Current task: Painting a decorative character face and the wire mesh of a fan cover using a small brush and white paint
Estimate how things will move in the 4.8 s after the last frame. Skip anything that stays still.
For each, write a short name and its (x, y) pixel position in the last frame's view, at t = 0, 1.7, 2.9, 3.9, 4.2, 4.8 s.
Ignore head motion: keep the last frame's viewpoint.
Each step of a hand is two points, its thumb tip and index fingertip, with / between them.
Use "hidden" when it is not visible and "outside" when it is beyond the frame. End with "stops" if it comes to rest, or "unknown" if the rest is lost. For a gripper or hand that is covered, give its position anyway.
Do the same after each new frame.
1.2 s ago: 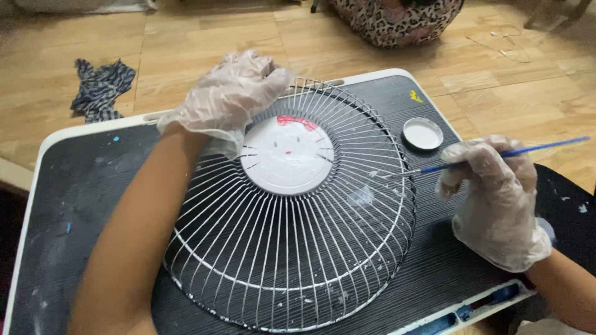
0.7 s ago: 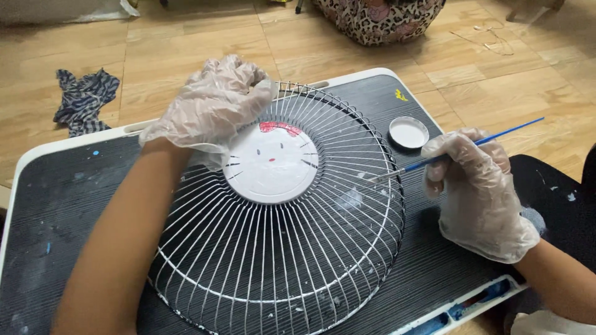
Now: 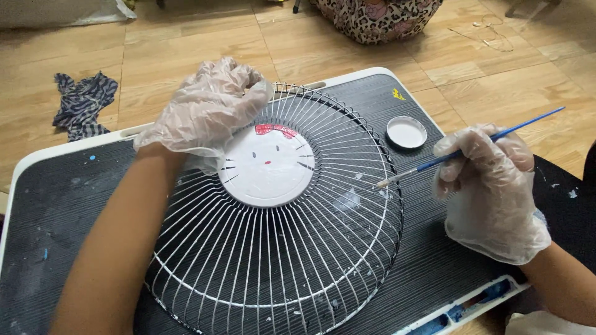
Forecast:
small blue paintbrush: (470, 147) (491, 187) (490, 208) (504, 191) (498, 191) (495, 187)
right hand: (447, 149)/(438, 154) (485, 169)/(459, 183) (435, 200)/(439, 201) (473, 199)/(469, 203) (456, 188)/(457, 172) (447, 198)/(448, 196)

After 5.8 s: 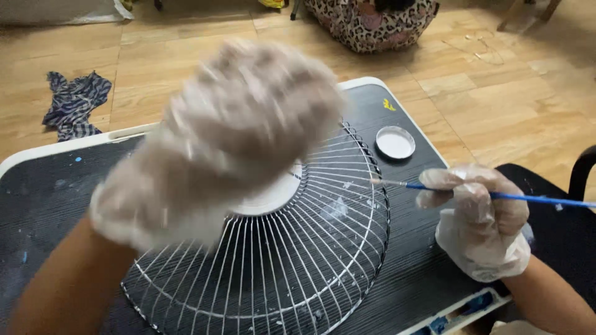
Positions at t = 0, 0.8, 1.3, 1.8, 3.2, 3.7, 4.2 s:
small blue paintbrush: (489, 195) (475, 207) (486, 228) (503, 216) (465, 117) (464, 117) (474, 117)
left hand: (212, 116)/(226, 99) (217, 236)/(225, 224) unknown
right hand: (476, 177)/(468, 185) (453, 224)/(460, 189) (461, 219)/(427, 208) (462, 206)/(458, 191) (459, 109)/(454, 113) (458, 109)/(452, 113) (472, 107)/(467, 112)

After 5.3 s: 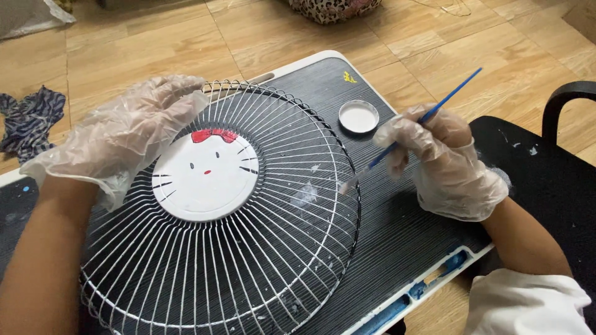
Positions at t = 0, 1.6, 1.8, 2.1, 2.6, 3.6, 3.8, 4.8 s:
small blue paintbrush: (413, 128) (462, 161) (461, 171) (472, 164) (453, 169) (439, 177) (434, 181) (424, 180)
left hand: (198, 100)/(201, 90) (197, 104)/(197, 87) (197, 106)/(196, 88) (198, 112)/(198, 90) (187, 125)/(204, 95) (201, 103)/(200, 89) (200, 102)/(199, 89) (114, 94)/(127, 80)
right hand: (410, 134)/(401, 118) (430, 163)/(428, 161) (427, 177)/(434, 167) (444, 162)/(455, 165) (418, 172)/(426, 161) (401, 181)/(406, 188) (393, 188)/(400, 193) (386, 174)/(396, 185)

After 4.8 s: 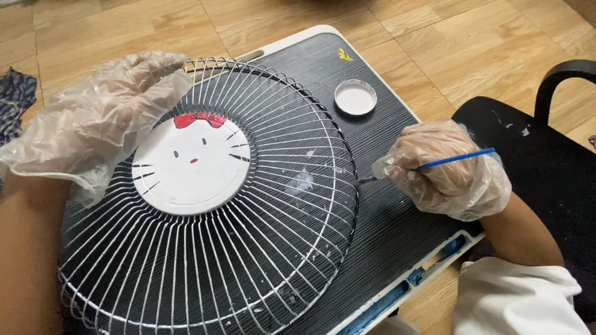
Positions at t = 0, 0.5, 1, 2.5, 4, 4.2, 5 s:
small blue paintbrush: (425, 167) (428, 156) (425, 146) (425, 120) (470, 197) (467, 208) (431, 111)
left hand: (75, 73)/(92, 58) (182, 88)/(179, 68) (180, 85)/(176, 70) (181, 86)/(180, 67) (172, 108)/(191, 74) (164, 114)/(188, 82) (179, 85)/(181, 63)
right hand: (383, 161)/(394, 172) (388, 152)/(400, 162) (392, 141)/(400, 152) (387, 119)/(391, 107) (431, 195)/(425, 189) (425, 205)/(422, 197) (403, 137)/(404, 138)

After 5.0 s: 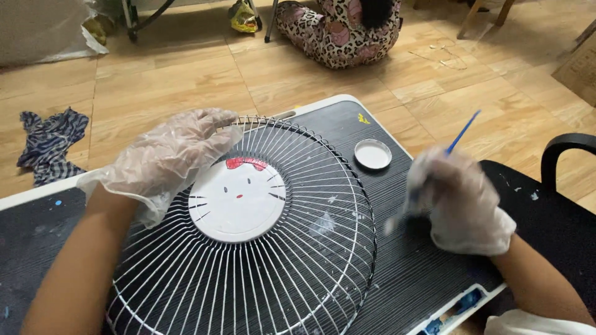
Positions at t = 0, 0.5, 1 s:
small blue paintbrush: (436, 167) (507, 140) (573, 115)
left hand: (234, 138)/(232, 120) (225, 142)/(221, 126) (230, 148)/(236, 128)
right hand: (413, 187)/(414, 188) (458, 132)/(446, 138) (591, 112)/(581, 110)

